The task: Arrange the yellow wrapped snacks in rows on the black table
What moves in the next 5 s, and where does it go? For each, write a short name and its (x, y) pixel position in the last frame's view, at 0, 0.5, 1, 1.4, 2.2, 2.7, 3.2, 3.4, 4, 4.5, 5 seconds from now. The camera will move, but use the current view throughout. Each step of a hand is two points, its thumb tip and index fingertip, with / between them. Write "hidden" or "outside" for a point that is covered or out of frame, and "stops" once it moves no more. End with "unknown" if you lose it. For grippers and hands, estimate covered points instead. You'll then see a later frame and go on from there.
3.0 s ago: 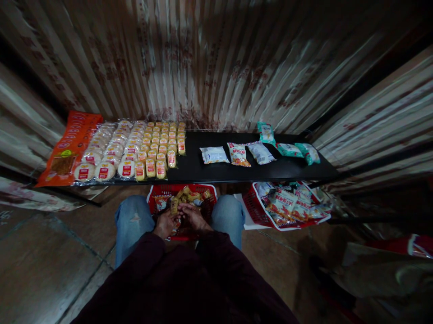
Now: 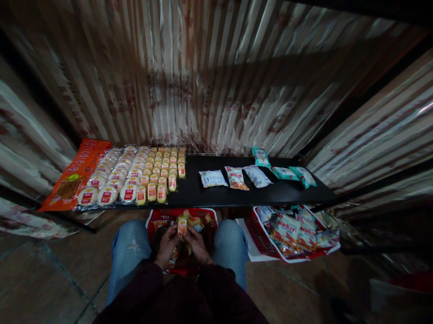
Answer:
yellow wrapped snack with red label: (182, 227) (184, 217) (186, 209) (186, 204) (187, 190) (187, 179) (184, 175) stops
left hand: (182, 234)/(179, 227) (182, 226)/(179, 219) (184, 219)/(183, 210) (181, 215)/(182, 206) (180, 204)/(183, 196) (183, 195)/(186, 187) (184, 194)/(187, 182) stops
right hand: (183, 233)/(182, 226) (186, 224)/(186, 216) (188, 216)/(188, 207) (188, 212)/(189, 203) (189, 198)/(190, 190) (189, 187)/(190, 180) (187, 182)/(186, 176) (187, 181)/(186, 176) (187, 181)/(185, 176) (188, 177)/(186, 172) (187, 174)/(186, 170)

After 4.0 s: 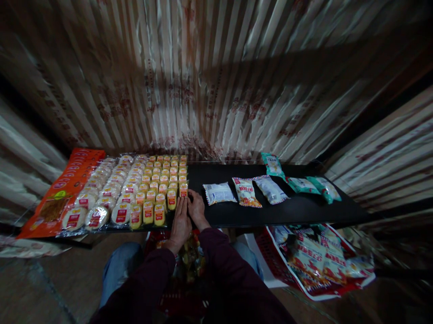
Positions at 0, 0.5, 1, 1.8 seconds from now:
left hand: (186, 218)/(188, 199) (186, 217)/(188, 197) (185, 216)/(186, 197) (187, 223)/(192, 207)
right hand: (188, 198)/(187, 192) (189, 193)/(187, 186) (188, 190)/(187, 184) (192, 207)/(188, 202)

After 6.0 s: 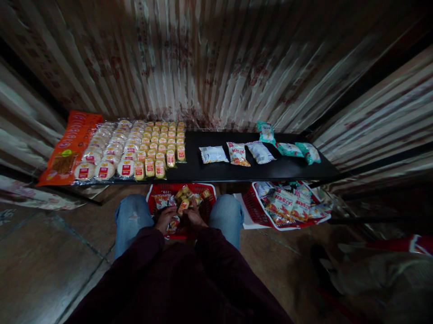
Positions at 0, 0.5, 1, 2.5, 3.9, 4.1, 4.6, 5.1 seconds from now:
yellow wrapped snack with red label: (183, 206) (180, 210) (180, 208) (177, 206) (174, 208) (176, 206) (179, 205) (181, 205)
right hand: (184, 211)/(186, 198) (183, 206)/(184, 205) (184, 206)/(186, 207) (181, 211)/(182, 211) stops

